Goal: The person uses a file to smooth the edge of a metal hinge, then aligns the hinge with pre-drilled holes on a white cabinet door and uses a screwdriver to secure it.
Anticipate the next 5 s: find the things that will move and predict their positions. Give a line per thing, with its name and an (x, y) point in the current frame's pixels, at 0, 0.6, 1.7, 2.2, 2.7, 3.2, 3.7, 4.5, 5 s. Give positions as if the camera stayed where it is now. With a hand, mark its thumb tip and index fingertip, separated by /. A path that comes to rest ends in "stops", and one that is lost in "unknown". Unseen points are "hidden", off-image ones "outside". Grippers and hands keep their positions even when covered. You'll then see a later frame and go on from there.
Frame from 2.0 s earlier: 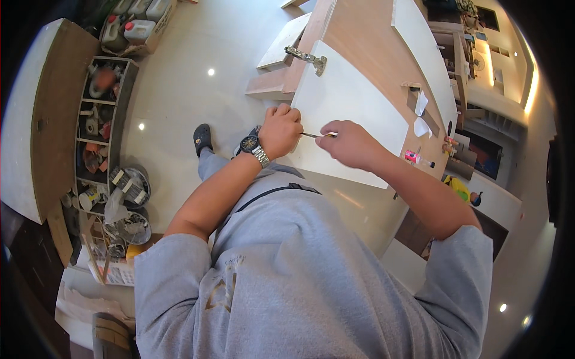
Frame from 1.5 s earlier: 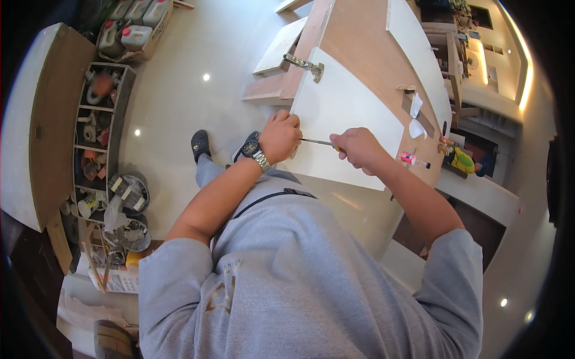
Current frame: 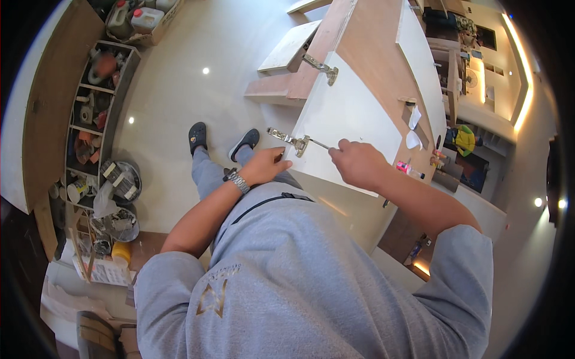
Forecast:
screwdriver with black and yellow handle: (327, 147) (327, 147) (344, 179) (348, 175) (345, 161) (344, 158) stops
left hand: (289, 164)/(279, 166) (290, 164)/(278, 165) (345, 158)/(348, 152) (369, 163)/(366, 159) (372, 164)/(371, 159) (369, 162)/(371, 158) (372, 161)/(372, 159) (366, 154)/(366, 145) (364, 150)/(363, 141)
right hand: (339, 164)/(336, 153) (339, 167)/(341, 156) (353, 180)/(344, 178) (356, 176)/(346, 174) (350, 161)/(342, 154) (349, 156)/(342, 149) (345, 159)/(336, 155) (344, 165)/(331, 161) (346, 166)/(333, 162)

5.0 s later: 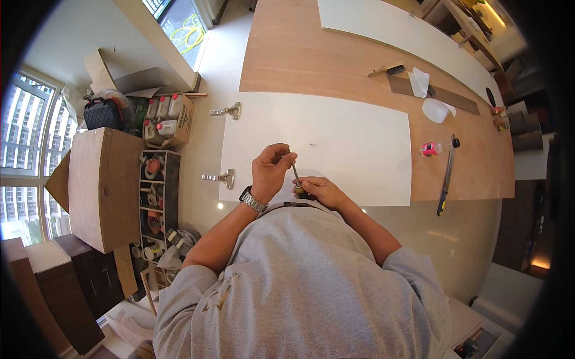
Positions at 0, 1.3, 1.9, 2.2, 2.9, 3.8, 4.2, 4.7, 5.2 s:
screwdriver with black and yellow handle: (297, 180) (320, 216) (406, 245) (432, 243) (459, 200) (458, 183) stops
flat metal file with black and yellow handle: (447, 177) (447, 177) (447, 177) (447, 177) (444, 171) (473, 207) (471, 201) stops
left hand: (293, 155)/(289, 147) (324, 201)/(323, 209) (415, 238)/(410, 240) (431, 222)/(428, 222) (434, 183)/(431, 173) (456, 227)/(454, 209) (457, 214)/(456, 197) stops
right hand: (303, 182)/(293, 183) (320, 222)/(315, 232) (408, 247)/(399, 247) (437, 238)/(431, 235) (463, 194)/(461, 191) (459, 182)/(458, 180) stops

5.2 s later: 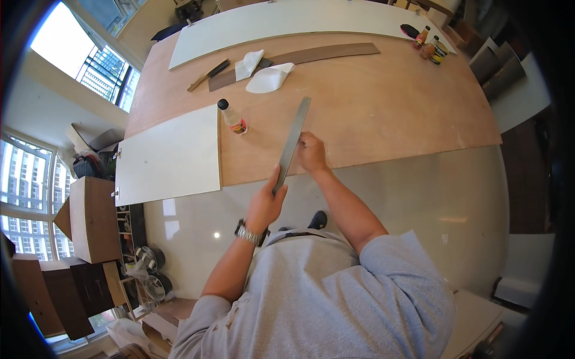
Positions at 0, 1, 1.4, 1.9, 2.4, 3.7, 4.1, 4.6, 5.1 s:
flat metal file with black and yellow handle: (287, 158) (289, 156) (287, 132) (286, 144) (285, 142) (279, 159) (282, 144) (284, 141) (285, 139)
left hand: (284, 186)/(274, 164) (289, 187)/(279, 168) (290, 161)/(278, 142) (287, 173)/(274, 154) (284, 167)/(274, 147) (275, 190)/(268, 167) (282, 170)/(275, 148) (284, 165)/(277, 145) (285, 161)/(278, 140)

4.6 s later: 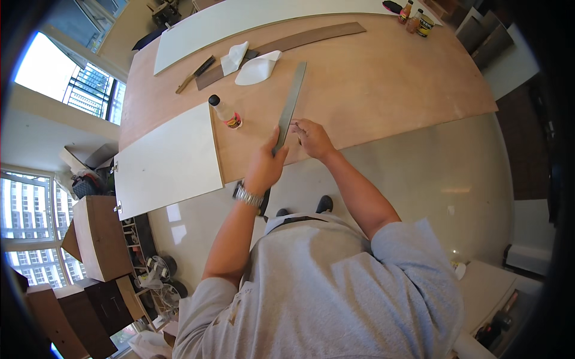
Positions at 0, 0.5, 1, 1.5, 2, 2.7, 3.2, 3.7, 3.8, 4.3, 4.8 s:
screwdriver with black and yellow handle: (298, 135) (298, 134) (297, 129) (297, 130) (298, 136) (297, 128) (296, 131) (299, 132) (295, 141) (295, 171) (293, 177)
flat metal file with black and yellow handle: (283, 127) (284, 126) (285, 121) (286, 120) (286, 124) (274, 152) (274, 150) (274, 139) (262, 153) (255, 187) (257, 194)
left hand: (287, 152)/(276, 133) (287, 148)/(277, 128) (288, 145)/(278, 124) (288, 144)/(278, 124) (287, 149)/(278, 131) (273, 179)/(264, 158) (275, 180)/(263, 159) (275, 167)/(264, 148) (265, 181)/(254, 161) (258, 212)/(248, 197) (261, 217)/(250, 202)
right hand: (296, 128)/(290, 126) (298, 125)/(291, 122) (297, 123)/(292, 120) (296, 122)/(291, 121) (294, 125)/(292, 122) (291, 127)/(290, 125) (289, 130)/(291, 129) (294, 126)/(295, 128) (292, 129)/(292, 127) (287, 154)/(285, 135) (289, 159)/(286, 137)

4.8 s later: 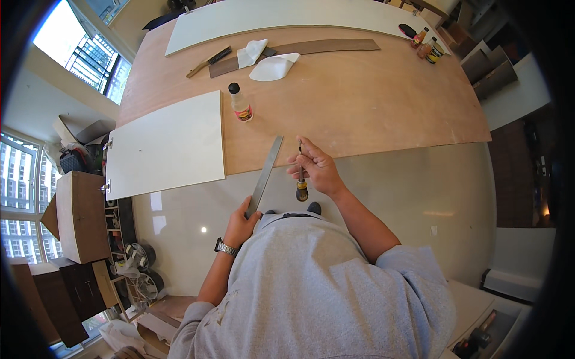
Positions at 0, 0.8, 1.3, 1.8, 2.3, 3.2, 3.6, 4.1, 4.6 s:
screwdriver with black and yellow handle: (301, 176) (299, 179) (271, 177) (267, 177) (258, 183) (241, 192) (242, 197) (248, 208) (209, 233)
flat metal file with black and yellow handle: (259, 189) (263, 132) stops
left hand: (260, 213)/(249, 197) (289, 178)/(293, 171) (273, 199)/(273, 183) (266, 198)/(262, 186) (258, 200)/(258, 187) (244, 199)/(240, 190) (246, 199)/(241, 192) (253, 211)/(249, 203) (215, 244)/(209, 235)
right hand: (300, 158)/(299, 137) (304, 156)/(304, 137) (282, 147)/(274, 140) (278, 150)/(277, 140) (264, 164)/(265, 160) (245, 185)/(243, 181) (244, 201)/(241, 196) (245, 204)/(242, 202) (206, 194)/(204, 199)

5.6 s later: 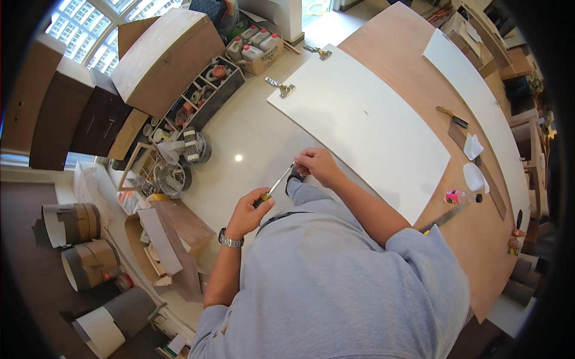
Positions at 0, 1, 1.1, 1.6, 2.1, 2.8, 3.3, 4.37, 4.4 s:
screwdriver with black and yellow handle: (271, 190) (270, 106) (265, 105) (257, 108) (258, 111) (235, 120) (227, 121) (255, 108) (258, 105)
small metal screw: (367, 113) (367, 113) (367, 113) (358, 106) (332, 106) hidden hidden hidden hidden
left hand: (273, 202)/(271, 194) (259, 112)/(265, 107) (255, 112)/(261, 107) (246, 114)/(251, 110) (248, 118)/(253, 115) (233, 128)/(236, 123) (225, 125)/(228, 124) (253, 107)/(250, 112) (255, 104)/(253, 108)
right hand: (297, 156)/(296, 161) (352, 116)/(354, 118) (346, 116)/(348, 117) (356, 109)/(356, 109) (332, 109)/(332, 108) (332, 113)/(332, 111) (343, 72)/(360, 69) stops

